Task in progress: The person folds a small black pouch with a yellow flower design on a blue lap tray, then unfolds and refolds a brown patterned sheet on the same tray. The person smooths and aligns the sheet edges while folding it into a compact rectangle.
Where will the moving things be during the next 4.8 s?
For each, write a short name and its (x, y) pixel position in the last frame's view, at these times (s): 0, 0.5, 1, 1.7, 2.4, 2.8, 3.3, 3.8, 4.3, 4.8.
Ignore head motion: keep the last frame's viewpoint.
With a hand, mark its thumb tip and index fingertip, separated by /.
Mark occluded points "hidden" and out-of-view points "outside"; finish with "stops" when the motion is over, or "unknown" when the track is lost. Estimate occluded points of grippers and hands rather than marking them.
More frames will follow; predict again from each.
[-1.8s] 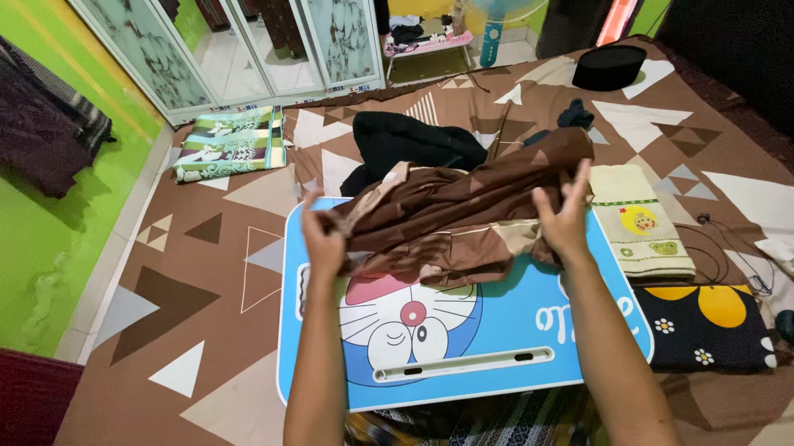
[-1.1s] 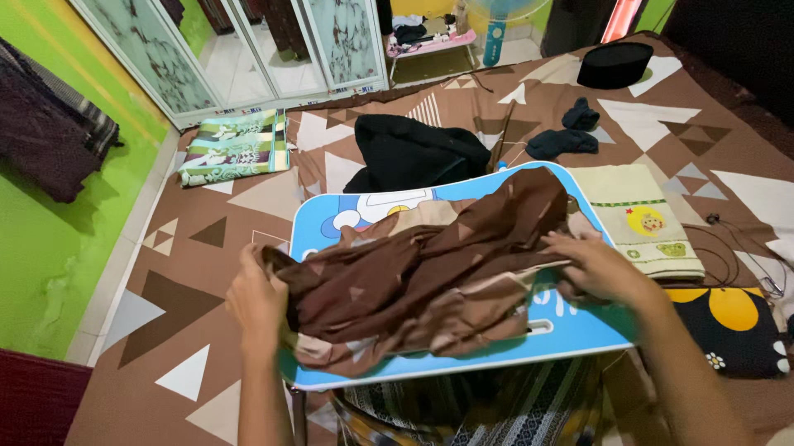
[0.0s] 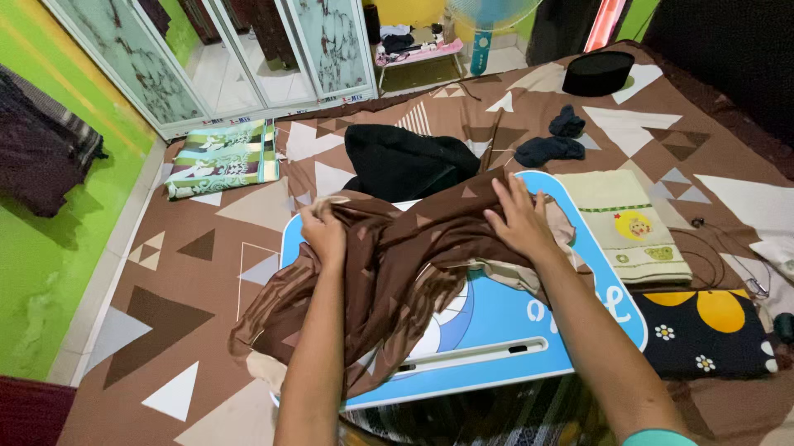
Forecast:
brown triangle-patterned sheet: (397, 260) (398, 263) (405, 265) (416, 284) (412, 272) (420, 276) (412, 261) (424, 261) (443, 290) (441, 292)
left hand: (324, 200)/(320, 208) (291, 211)/(288, 214) (274, 226)/(264, 221) (428, 281)/(418, 237) (314, 206)/(314, 211) (361, 224)/(355, 215) (320, 212)/(303, 203) (383, 217)/(373, 216) (371, 215)/(360, 198) (361, 213)/(353, 203)
right hand: (488, 215)/(499, 179) (544, 195)/(548, 180) (591, 196)/(593, 185) (485, 231)/(485, 205) (505, 219)/(512, 205) (549, 194)/(560, 188) (508, 214)/(514, 204) (590, 281)/(580, 256) (610, 351)/(617, 340) (491, 214)/(481, 193)

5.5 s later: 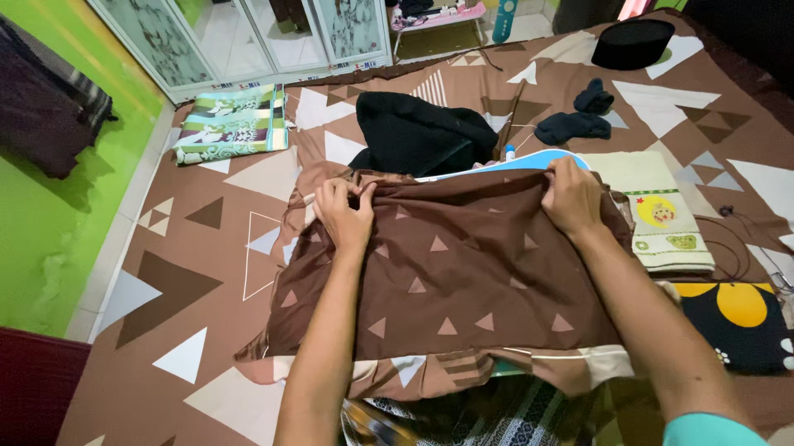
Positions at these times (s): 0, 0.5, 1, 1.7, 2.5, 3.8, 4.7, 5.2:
brown triangle-patterned sheet: (447, 275) (445, 272) (447, 267) (442, 276) (432, 290) (451, 285) (454, 282) (446, 282)
left hand: (370, 187)/(355, 192) (364, 203)/(336, 184) (316, 189)/(313, 199) (366, 211)/(356, 197) (309, 190)/(292, 169) (373, 220)/(376, 202) (442, 253)/(433, 219) (370, 207)/(362, 186)
right hand: (551, 175)/(553, 168) (592, 168)/(598, 167) (600, 152)/(610, 159) (550, 185)/(557, 178) (516, 299)/(524, 277) (567, 170)/(560, 178) (557, 135)/(554, 131) (541, 235)/(533, 220)

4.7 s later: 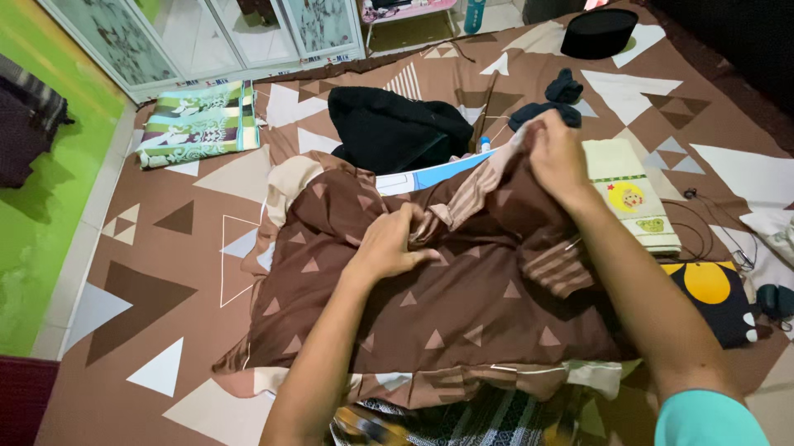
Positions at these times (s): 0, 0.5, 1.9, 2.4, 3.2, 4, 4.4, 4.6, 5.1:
brown triangle-patterned sheet: (440, 279) (433, 279) (455, 253) (471, 137) (423, 271) (423, 271) (435, 264) (438, 261) (440, 260)
left hand: (427, 250)/(417, 216) (352, 206)/(343, 185) (317, 185)/(291, 158) (309, 198)/(266, 137) (312, 366)/(305, 295) (523, 198)/(537, 190) (493, 159)/(488, 149) (499, 153)/(499, 143) (500, 152)/(505, 148)
right hand: (536, 127)/(533, 123) (524, 227)/(516, 213) (621, 139)/(608, 127) (713, 135)/(692, 78) (640, 285)/(600, 257) (555, 285)/(561, 262) (590, 293)/(597, 265) (598, 298)/(601, 281) (615, 336)/(618, 327)

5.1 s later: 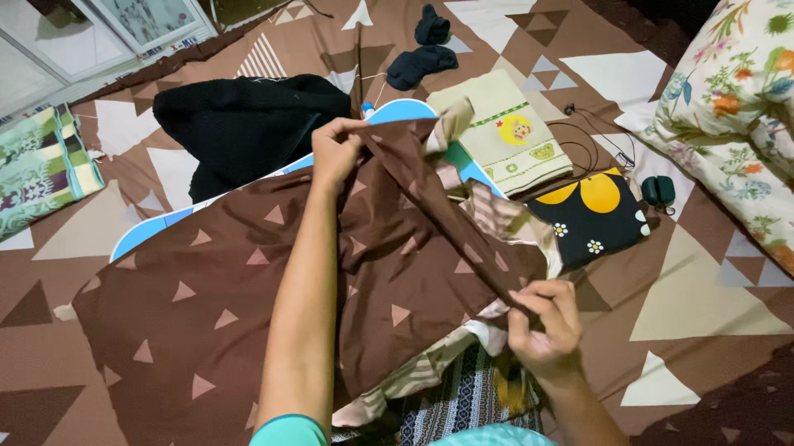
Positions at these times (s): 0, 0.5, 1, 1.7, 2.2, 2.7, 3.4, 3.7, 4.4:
left hand: (364, 132)/(368, 126) (374, 138)/(374, 132) (369, 155)/(371, 144) (367, 135)/(361, 116) (306, 122)/(302, 107) (349, 155)/(346, 86) (387, 151)/(354, 83) (403, 162)/(355, 97) (417, 198)/(420, 173)
right hand: (517, 305)/(516, 296) (486, 311)/(487, 300) (427, 284)/(444, 246) (458, 261)/(462, 231) (458, 259)/(469, 225) (480, 245)/(481, 235) (491, 262)/(493, 251) (467, 284)/(467, 283) (487, 244)/(490, 234)

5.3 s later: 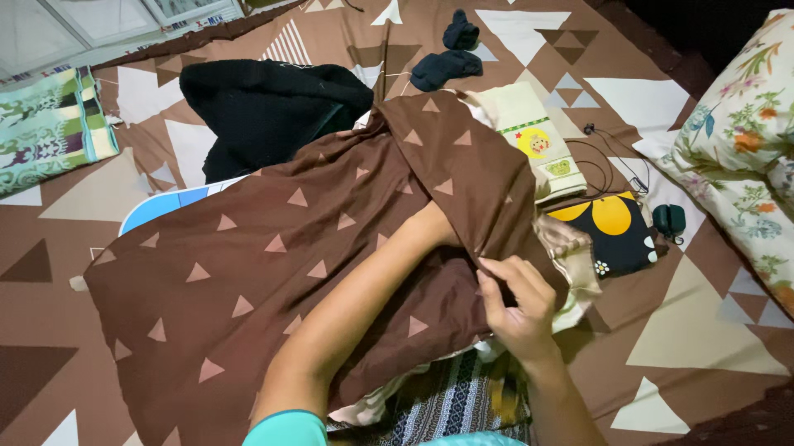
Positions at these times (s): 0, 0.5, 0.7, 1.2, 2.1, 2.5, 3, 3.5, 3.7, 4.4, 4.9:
brown triangle-patterned sheet: (335, 266) (338, 269) (340, 268) (336, 268) (338, 267) (342, 261) (341, 258) (346, 256) (350, 252) (347, 261) (350, 267)
left hand: (493, 221)/(503, 192) (433, 170)/(437, 139) (396, 149)/(392, 138) (395, 155)/(389, 117) (320, 163)/(309, 151) (291, 123)/(285, 131) (328, 104)/(318, 111) (395, 106)/(388, 102) (389, 93)/(389, 85) (484, 172)/(459, 130) (427, 234)/(401, 184)
right hand: (483, 273)/(484, 260) (472, 293)/(473, 280) (474, 297)/(474, 285) (477, 303)/(475, 292) (457, 293)/(467, 243) (459, 295)/(471, 243) (462, 295)/(475, 244) (469, 323)/(476, 270) (468, 319)/(476, 266) (470, 260)/(477, 219) (476, 272)/(487, 226)

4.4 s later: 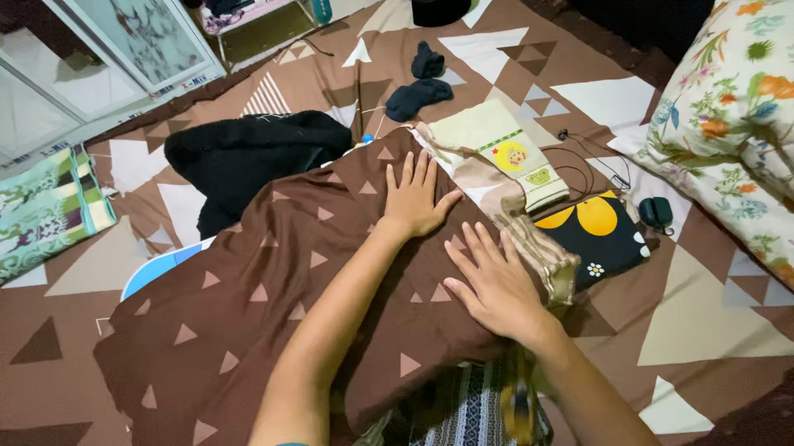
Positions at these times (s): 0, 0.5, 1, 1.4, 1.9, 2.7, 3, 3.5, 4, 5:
left hand: (458, 194)/(429, 157) (408, 261)/(378, 217) (359, 276)/(353, 247) (194, 299)/(173, 287) (226, 331)/(234, 300) (165, 245)/(129, 221) (211, 259)/(174, 233) (154, 272)/(101, 264) (375, 204)/(369, 178) (358, 244)/(341, 209)
right hand: (450, 281)/(451, 241) (457, 292)/(462, 247) (352, 216)/(355, 177) (354, 215)/(354, 179) (354, 216)/(357, 179) (354, 214)/(355, 182) (369, 190)/(369, 167) (374, 182)/(380, 170) (380, 165)/(384, 167) (366, 187)/(358, 165)

